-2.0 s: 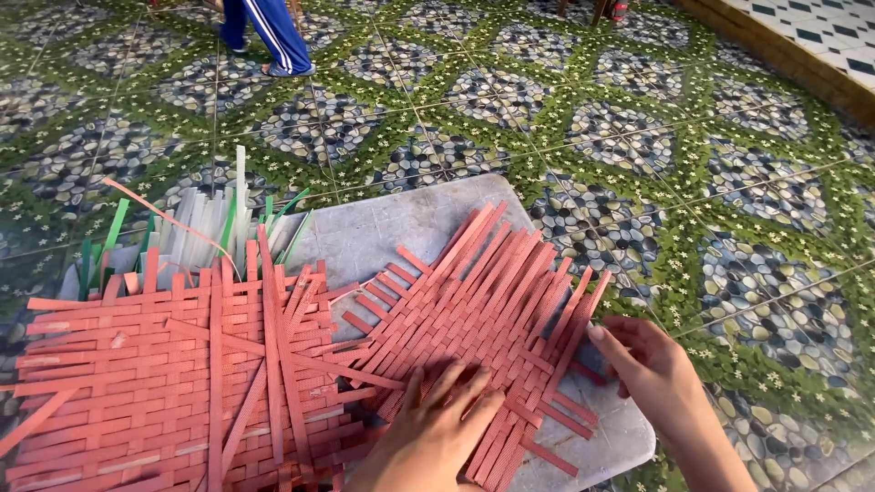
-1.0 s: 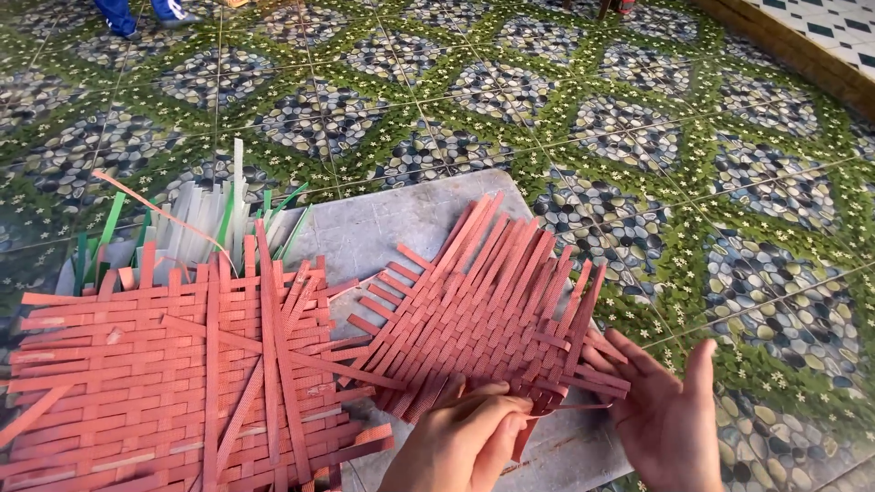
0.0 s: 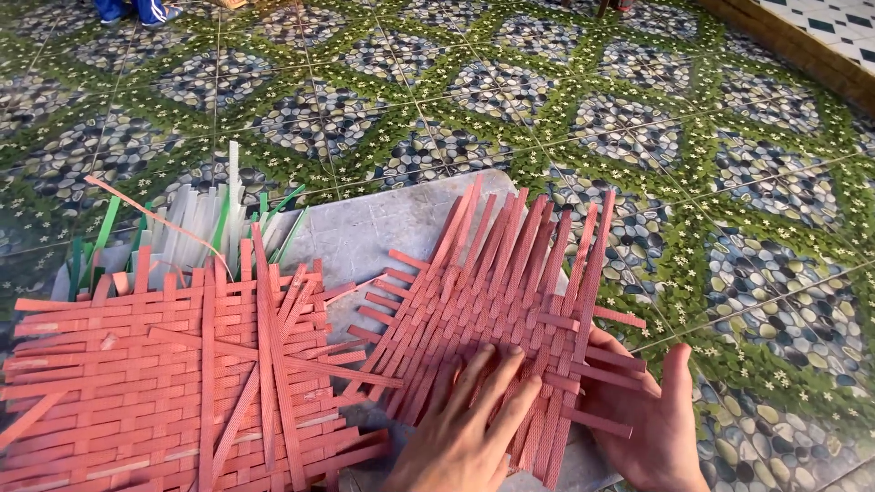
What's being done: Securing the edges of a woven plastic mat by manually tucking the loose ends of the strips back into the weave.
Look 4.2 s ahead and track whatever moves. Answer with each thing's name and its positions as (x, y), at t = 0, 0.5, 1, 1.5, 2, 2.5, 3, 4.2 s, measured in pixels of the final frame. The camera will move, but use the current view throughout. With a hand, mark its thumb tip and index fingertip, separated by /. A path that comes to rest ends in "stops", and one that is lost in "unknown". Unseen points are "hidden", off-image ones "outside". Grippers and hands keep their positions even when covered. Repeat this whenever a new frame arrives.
small pink woven mat: (492, 324) (492, 327) (491, 331) (491, 332) (491, 333) (507, 341) (554, 344) (490, 341)
left hand: (491, 439)/(532, 378) (514, 453)/(536, 394) (511, 452)/(530, 401) (505, 444)/(524, 404) (525, 464)/(530, 392) (528, 446)/(540, 405) (509, 418)/(503, 374) (452, 440)/(445, 438)
right hand: (683, 343)/(579, 330) (648, 296)/(559, 316) (585, 340)/(554, 318) (584, 355)/(551, 329) (690, 312)/(574, 313) (615, 398)/(583, 388) (661, 392)/(652, 387) (511, 258)/(531, 246)

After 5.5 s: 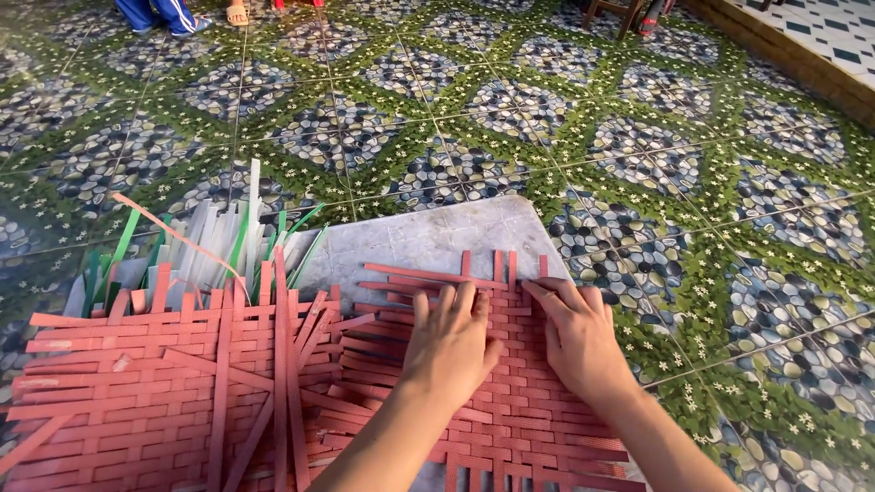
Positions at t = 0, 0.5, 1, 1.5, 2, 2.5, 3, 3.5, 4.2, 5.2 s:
left hand: (500, 344)/(479, 299) (532, 373)/(487, 294) (531, 373)/(484, 294) (532, 371)/(485, 297) (531, 366)/(484, 294) (530, 367)/(484, 293) (532, 370)/(484, 296) (522, 355)/(478, 283) (493, 344)/(486, 289) (503, 345)/(482, 289)
right hand: (555, 320)/(524, 282) (572, 302)/(523, 288) (593, 282)/(519, 279) (566, 303)/(522, 294) (509, 301)/(517, 300) (520, 280)/(523, 273) (520, 265)/(571, 213) (573, 248)/(596, 232) (569, 296)/(567, 276) (547, 281)/(549, 270)

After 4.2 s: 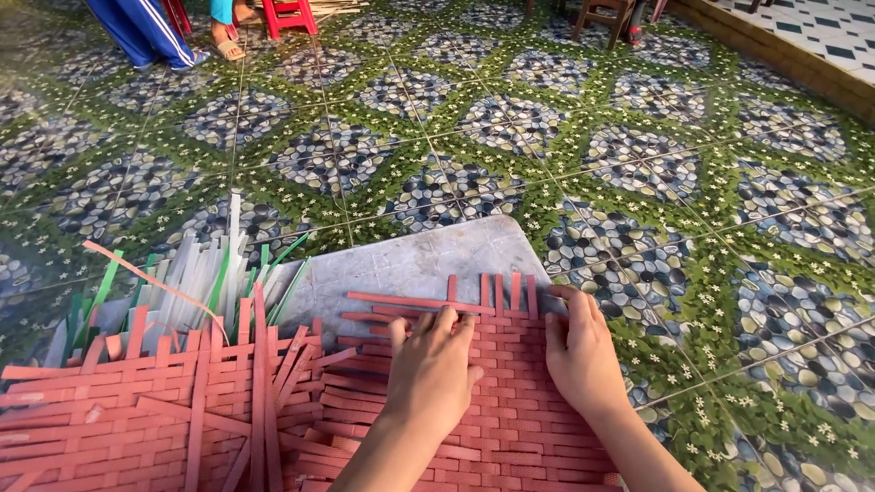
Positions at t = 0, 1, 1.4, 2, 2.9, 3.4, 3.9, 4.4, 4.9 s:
left hand: (479, 373)/(470, 316) (490, 374)/(466, 316) (480, 377)/(469, 336) (551, 428)/(532, 380) (546, 407)/(536, 382) (561, 428)/(538, 360) (547, 417)/(532, 374) (561, 475)/(537, 380) (535, 436)/(530, 381)
right hand: (555, 320)/(551, 300) (532, 304)/(534, 293) (538, 315)/(538, 309) (539, 310)/(538, 307) (538, 311)/(541, 309) (539, 310)/(542, 309) (540, 319)/(534, 312) (526, 346)/(524, 337) (536, 352)/(525, 339)

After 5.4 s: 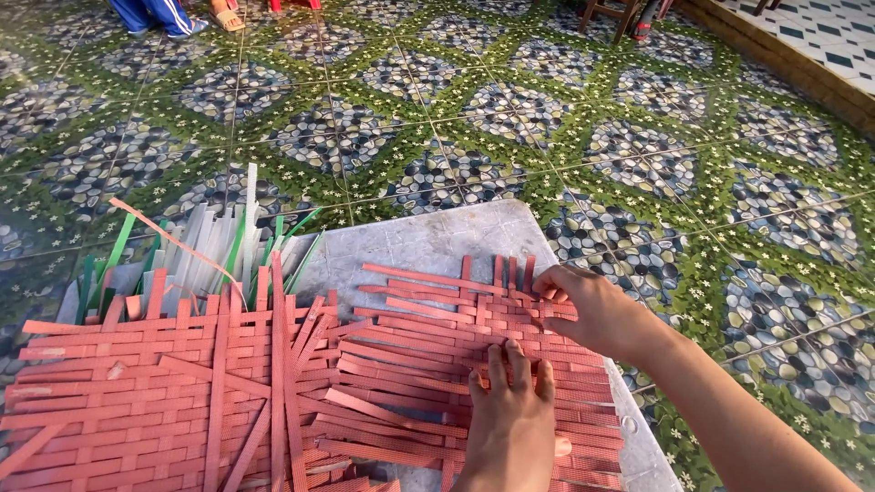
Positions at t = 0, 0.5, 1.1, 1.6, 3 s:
left hand: (535, 416)/(544, 357) (537, 417)/(541, 357) (538, 418)/(541, 356) (533, 421)/(540, 357) (553, 437)/(541, 361)
right hand: (547, 325)/(540, 296) (544, 329)/(545, 302) (547, 322)/(546, 309) (546, 311)/(548, 312) (556, 350)/(546, 312)

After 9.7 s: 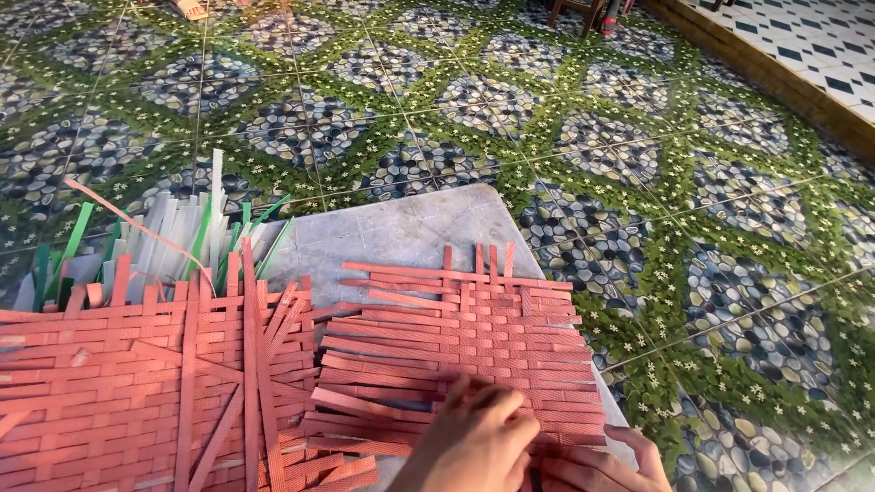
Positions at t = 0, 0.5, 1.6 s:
left hand: (517, 458)/(515, 436) (522, 474)/(517, 448) (527, 478)/(519, 433)
right hand: (561, 472)/(538, 467) (556, 451)/(549, 464) (544, 445)/(546, 430)

